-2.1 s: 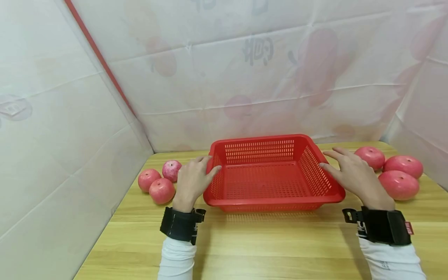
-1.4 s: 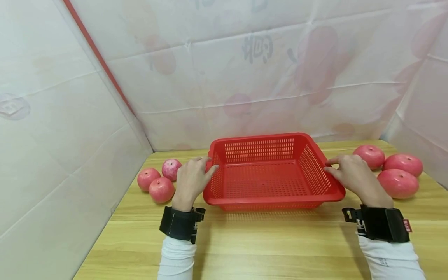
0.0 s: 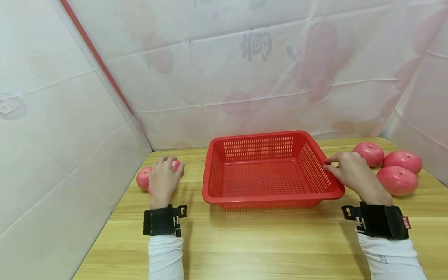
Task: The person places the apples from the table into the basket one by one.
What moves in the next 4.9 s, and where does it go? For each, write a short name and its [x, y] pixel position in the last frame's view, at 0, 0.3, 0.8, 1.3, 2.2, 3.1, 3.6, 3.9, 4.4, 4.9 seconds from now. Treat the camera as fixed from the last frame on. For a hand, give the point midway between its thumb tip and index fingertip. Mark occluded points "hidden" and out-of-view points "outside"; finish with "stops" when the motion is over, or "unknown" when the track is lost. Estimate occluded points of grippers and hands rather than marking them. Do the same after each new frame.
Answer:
pink-red apple: [161, 189] [161, 189] [161, 189] [161, 189] [163, 188] [164, 187] [165, 184] [165, 178] [167, 174] [174, 171]
left hand: [181, 163] [177, 167] [171, 170] [170, 177] [171, 182] [170, 183] [170, 182] [169, 177] [173, 173] [181, 170]

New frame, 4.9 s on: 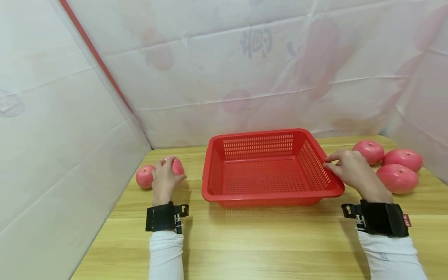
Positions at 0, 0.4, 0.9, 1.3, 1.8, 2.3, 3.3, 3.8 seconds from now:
pink-red apple: [173, 169] [177, 168] [179, 162] [183, 155] [188, 148] [196, 143] [213, 140] [220, 139]
left hand: [180, 168] [183, 165] [187, 158] [190, 153] [197, 145] [204, 141] [222, 138] [229, 137]

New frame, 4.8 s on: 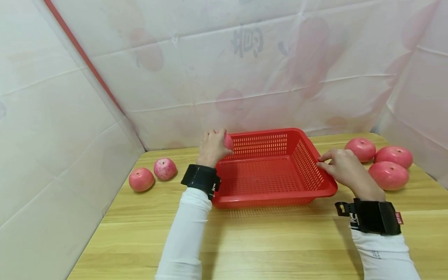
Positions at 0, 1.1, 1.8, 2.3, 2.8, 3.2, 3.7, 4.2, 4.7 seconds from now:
pink-red apple: [224, 143] [224, 149] [225, 154] [227, 158] [228, 162] stops
left hand: [233, 143] [231, 148] [232, 152] [233, 156] [234, 161] [236, 157] [237, 157] [240, 148] [237, 142]

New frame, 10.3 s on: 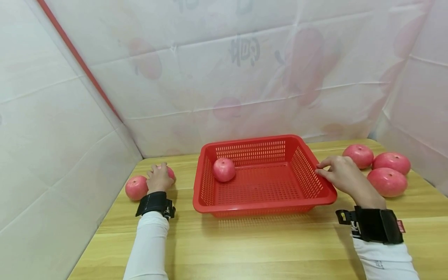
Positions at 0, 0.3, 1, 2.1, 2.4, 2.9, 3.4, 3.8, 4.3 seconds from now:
mottled pink apple: [165, 177] [166, 176] [167, 162] [177, 153] [180, 151] [184, 147] [187, 144] [190, 143] [196, 141]
left hand: [169, 174] [169, 174] [169, 159] [181, 150] [184, 149] [187, 144] [190, 140] [194, 138] [201, 138]

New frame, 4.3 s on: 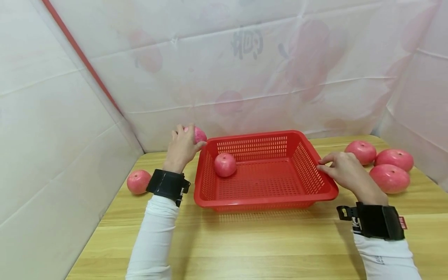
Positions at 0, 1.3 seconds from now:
mottled pink apple: [196, 137] [217, 133]
left hand: [202, 134] [224, 130]

